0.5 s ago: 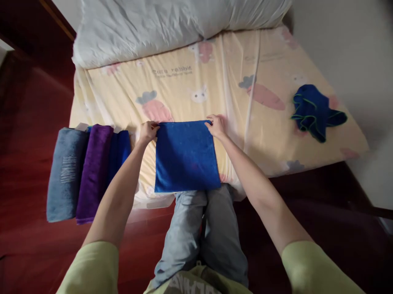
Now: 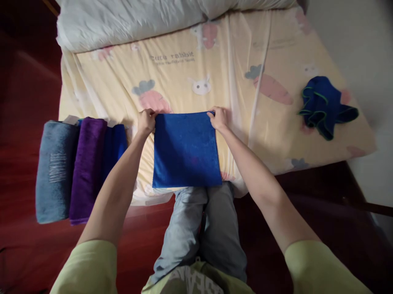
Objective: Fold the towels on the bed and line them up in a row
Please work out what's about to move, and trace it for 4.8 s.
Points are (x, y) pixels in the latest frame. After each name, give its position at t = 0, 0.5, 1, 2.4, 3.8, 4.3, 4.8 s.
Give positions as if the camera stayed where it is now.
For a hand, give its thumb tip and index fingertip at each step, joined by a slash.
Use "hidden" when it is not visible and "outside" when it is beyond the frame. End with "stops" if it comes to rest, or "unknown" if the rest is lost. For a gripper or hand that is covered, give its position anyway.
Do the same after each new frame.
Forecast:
small blue square towel: (186, 150) (186, 150) (186, 147) (187, 136) stops
left hand: (156, 114)/(157, 115) (163, 118)/(163, 115) (162, 115)/(160, 112) (170, 179)/(173, 163) (159, 167)/(163, 164) (161, 166)/(164, 164) (162, 165)/(162, 164)

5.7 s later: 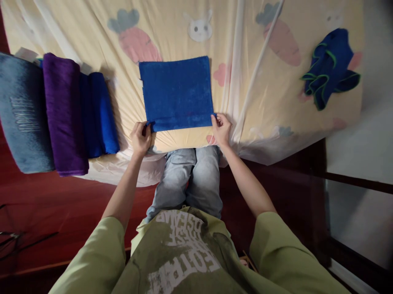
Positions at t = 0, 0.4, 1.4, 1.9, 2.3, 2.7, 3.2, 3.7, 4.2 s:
small blue square towel: (177, 94) (177, 94) (177, 94) (177, 94) (177, 94) (177, 93) (177, 93) (178, 94) (178, 105)
left hand: (150, 125)/(150, 125) (150, 125)/(150, 125) (149, 124)/(147, 125) (150, 125)/(151, 126) (153, 127)/(159, 127) (156, 130)/(159, 123) (154, 132)/(158, 121) (150, 127)/(153, 120) (146, 123)/(146, 121)
right hand: (212, 115)/(212, 117) (212, 115)/(212, 116) (212, 115)/(212, 116) (210, 115)/(214, 116) (213, 120)/(207, 121) (210, 122)/(203, 117) (211, 126)/(203, 116) (213, 122)/(207, 117) (214, 119)/(211, 119)

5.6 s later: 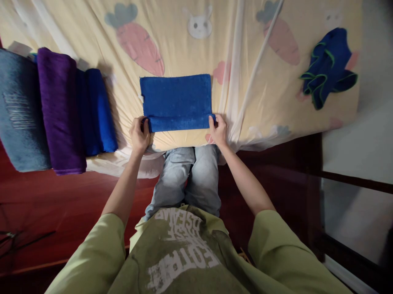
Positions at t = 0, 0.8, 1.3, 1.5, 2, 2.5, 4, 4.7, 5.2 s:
small blue square towel: (177, 103) (177, 103) (177, 103) (177, 102) (177, 101) (179, 110) (179, 111) (178, 110) (179, 116)
left hand: (146, 120)/(147, 119) (146, 120)/(147, 120) (149, 126)/(157, 125) (153, 129)/(158, 122) (154, 129)/(155, 119) (146, 120)/(146, 117) (148, 122)/(152, 122) (156, 128)/(155, 117) (146, 119)/(144, 115)
right hand: (211, 117)/(209, 120) (208, 116)/(211, 119) (211, 121)/(204, 121) (209, 124)/(201, 119) (208, 128)/(203, 117) (210, 119)/(210, 123) (211, 117)/(210, 119) (206, 126)/(201, 116) (210, 120)/(210, 117)

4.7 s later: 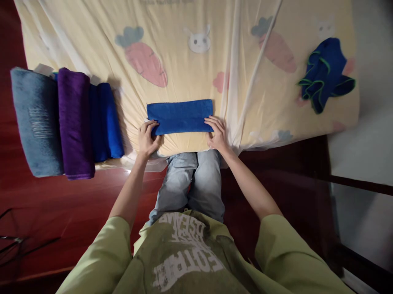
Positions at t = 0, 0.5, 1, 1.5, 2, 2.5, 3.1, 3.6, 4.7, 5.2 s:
small blue square towel: (181, 118) (182, 123) (182, 123) (182, 123) (183, 124) (145, 120) (124, 126) (124, 122) stops
blue towel with green trim: (325, 74) (325, 74) (325, 74) (325, 74) (325, 74) (325, 74) (325, 74) (325, 74) (333, 64) outside
left hand: (160, 134)/(159, 124) (152, 127)/(149, 123) (152, 121)/(151, 122) (153, 121)/(152, 121) (157, 128)/(161, 125) (140, 159)/(148, 155) (131, 154)/(135, 148) (198, 153)/(203, 150) (215, 139)/(216, 136) (216, 140)/(216, 138)
right hand: (208, 131)/(203, 123) (211, 126)/(211, 123) (212, 117)/(210, 120) (208, 116)/(212, 115) (204, 129)/(199, 125) (151, 91)/(147, 94) (114, 96)/(109, 99) (210, 159)/(206, 152) (316, 82)/(316, 77) outside

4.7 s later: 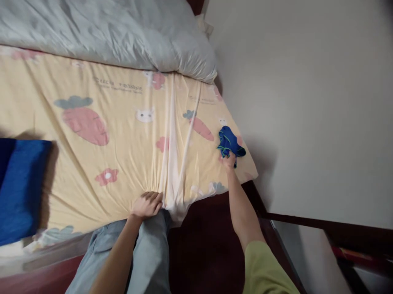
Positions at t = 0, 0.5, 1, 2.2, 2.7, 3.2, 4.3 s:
blue towel with green trim: (230, 144) (257, 152) outside hidden hidden hidden outside
left hand: (159, 201)/(161, 197) (158, 203)/(160, 200) outside/(133, 274) unknown
right hand: (226, 152)/(225, 149) (308, 138)/(301, 127) (318, 241)/(284, 243) unknown

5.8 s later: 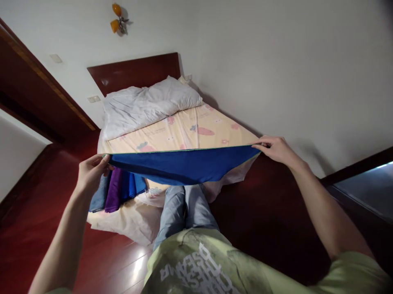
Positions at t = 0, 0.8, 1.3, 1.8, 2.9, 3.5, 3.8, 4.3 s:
blue towel with green trim: (183, 166) (184, 160) (172, 122) (180, 158) (181, 163) (183, 167) (181, 167) (178, 165)
left hand: (116, 154)/(113, 159) (124, 143)/(125, 145) (115, 117)/(119, 122) (148, 172)/(146, 171) (157, 178)/(158, 177) (158, 155)/(156, 152) (151, 155)/(151, 154) (159, 155)/(156, 152)
right hand: (252, 145)/(250, 146) (229, 126)/(230, 126) (218, 102)/(220, 102) unknown

